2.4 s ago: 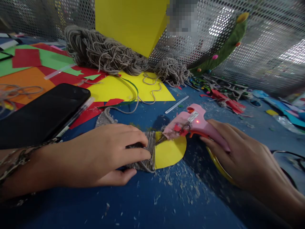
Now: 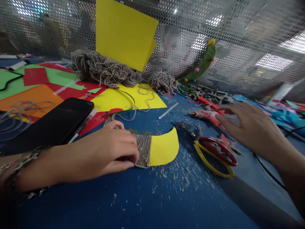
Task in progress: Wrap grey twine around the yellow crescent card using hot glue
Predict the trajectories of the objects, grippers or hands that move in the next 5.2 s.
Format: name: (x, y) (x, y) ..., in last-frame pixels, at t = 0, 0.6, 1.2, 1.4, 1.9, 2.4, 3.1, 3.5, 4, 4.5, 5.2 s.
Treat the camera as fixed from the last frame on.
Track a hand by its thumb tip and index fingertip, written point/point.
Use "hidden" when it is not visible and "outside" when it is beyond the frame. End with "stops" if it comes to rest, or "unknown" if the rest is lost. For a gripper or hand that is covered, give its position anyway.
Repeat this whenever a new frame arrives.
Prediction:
grey twine strand: (126, 120) (147, 140) (149, 143) (147, 140) (147, 136) (151, 131) (149, 130) stops
left hand: (133, 158)/(130, 166) (136, 145)/(139, 149) (135, 195)/(152, 174) (135, 199)/(151, 171) (139, 191)/(148, 171) (141, 190)/(148, 171) (141, 192)/(148, 171) (142, 199)/(149, 172) (138, 190)/(143, 175) (136, 156)/(127, 165) (145, 155)/(150, 145)
right hand: (212, 116)/(209, 113) (151, 150)/(156, 154) (160, 159)/(160, 164) (156, 156)/(159, 161) (155, 144)/(156, 148) (157, 135)/(157, 138) (153, 131)/(155, 134) stops

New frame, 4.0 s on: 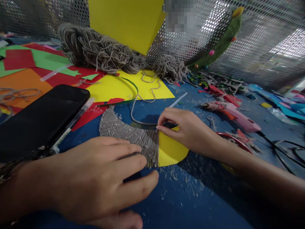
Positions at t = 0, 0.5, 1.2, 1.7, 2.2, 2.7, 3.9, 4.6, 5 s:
yellow crescent card partly wrapped in twine: (150, 146) (150, 146) (151, 149) (151, 149) (152, 149) (150, 149) (149, 151) (154, 152) (151, 155)
grey twine strand: (152, 125) (152, 125) (153, 125) (153, 125) (152, 125) (151, 123) (161, 122) (181, 140) (178, 143)
left hand: (148, 209)/(150, 180) (144, 163)/(131, 170) (152, 156)/(157, 142) (151, 173)/(160, 151) (147, 178)/(153, 152) (147, 148)/(128, 147) (132, 155)/(144, 133) (124, 165)/(140, 158) (129, 176)/(135, 162)
right hand: (158, 125)/(160, 128) (159, 126)/(161, 129) (160, 126)/(162, 129) (160, 126)/(161, 129) (157, 126)/(161, 129) (158, 124)/(159, 128) (174, 132)/(171, 136) (185, 163)/(204, 170) (181, 148)/(188, 153)

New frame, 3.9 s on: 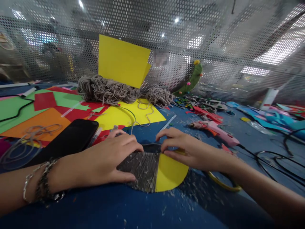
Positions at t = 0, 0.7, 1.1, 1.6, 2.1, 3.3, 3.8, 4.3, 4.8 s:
yellow crescent card partly wrapped in twine: (148, 170) (151, 170) (149, 173) (152, 174) (151, 174) (152, 175) (152, 178) (151, 176) (151, 174)
grey twine strand: (155, 144) (166, 158) (167, 160) (159, 153) (156, 150) (159, 151) (148, 146) (146, 151) (145, 150)
left hand: (134, 175)/(142, 154) (129, 182)/(141, 177) (133, 190)/(137, 181) (137, 177)/(157, 187) (138, 182)/(158, 194) (146, 215)/(159, 185) (144, 187)/(161, 162) (132, 162)/(147, 155) (130, 169)/(144, 160)
right hand: (165, 152)/(164, 156) (171, 175)/(184, 179) (169, 164)/(176, 168) (159, 158)/(163, 160) (156, 156)/(161, 158) (161, 154)/(163, 158) (156, 145)/(150, 144) (231, 118)/(225, 117) (211, 135)/(220, 136)

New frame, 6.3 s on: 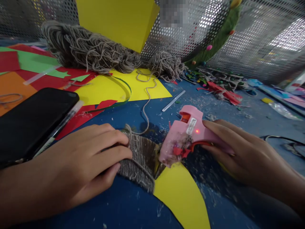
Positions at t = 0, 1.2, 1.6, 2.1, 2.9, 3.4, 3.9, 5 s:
pink hot glue gun: (192, 132) (195, 122) (195, 119) (196, 119) (195, 121) (198, 116) (231, 107) (236, 111)
grey twine strand: (141, 133) (141, 133) (141, 133) (141, 133) (141, 133) (141, 133) (141, 134) (167, 135)
left hand: (118, 156)/(132, 157) (117, 156)/(133, 158) (117, 155)/(133, 158) (118, 157)/(132, 158) (119, 157)/(133, 158) (116, 159)/(132, 158) (116, 159)/(145, 142) unknown
right hand: (203, 142)/(194, 124) (207, 132)/(202, 116) (207, 131)/(203, 114) (201, 135)/(204, 114) (207, 132)/(202, 116) (207, 130)/(206, 111) (228, 113)/(233, 113) (172, 158)/(167, 156)

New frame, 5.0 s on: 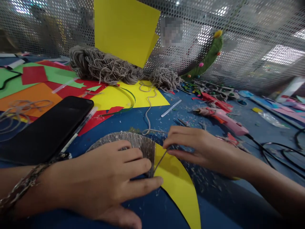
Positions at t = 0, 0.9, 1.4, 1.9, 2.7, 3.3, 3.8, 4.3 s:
grey twine strand: (164, 135) (159, 139) (156, 137) (155, 136) stops
left hand: outside/(160, 184) (147, 219)/(152, 181) (144, 223)/(153, 183) (133, 210)/(155, 182) (126, 222)/(155, 183) (139, 225)/(150, 184) (161, 217)/(155, 160) outside/(154, 169)
right hand: (168, 152)/(165, 152) (161, 142)/(164, 146) (157, 138)/(163, 142) stops

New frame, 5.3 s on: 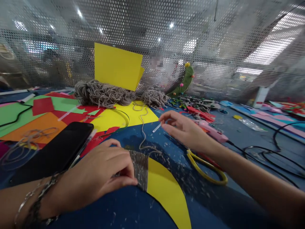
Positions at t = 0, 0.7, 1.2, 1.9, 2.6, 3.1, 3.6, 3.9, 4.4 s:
yellow crescent card partly wrapped in twine: (142, 170) (140, 170) (142, 143) (136, 177) stops
left hand: (139, 177)/(127, 178) (123, 178)/(130, 150) (128, 139)/(124, 145) (110, 140)/(112, 147) (129, 164)/(132, 162) (132, 197)/(136, 192) (140, 190)/(138, 192) (140, 174)/(137, 179) (136, 210)/(136, 194)
right hand: (162, 125)/(160, 126) (162, 189)/(163, 169) (174, 151)/(171, 156) (159, 171)/(143, 163) (149, 166)/(146, 170) (151, 160)/(147, 165) stops

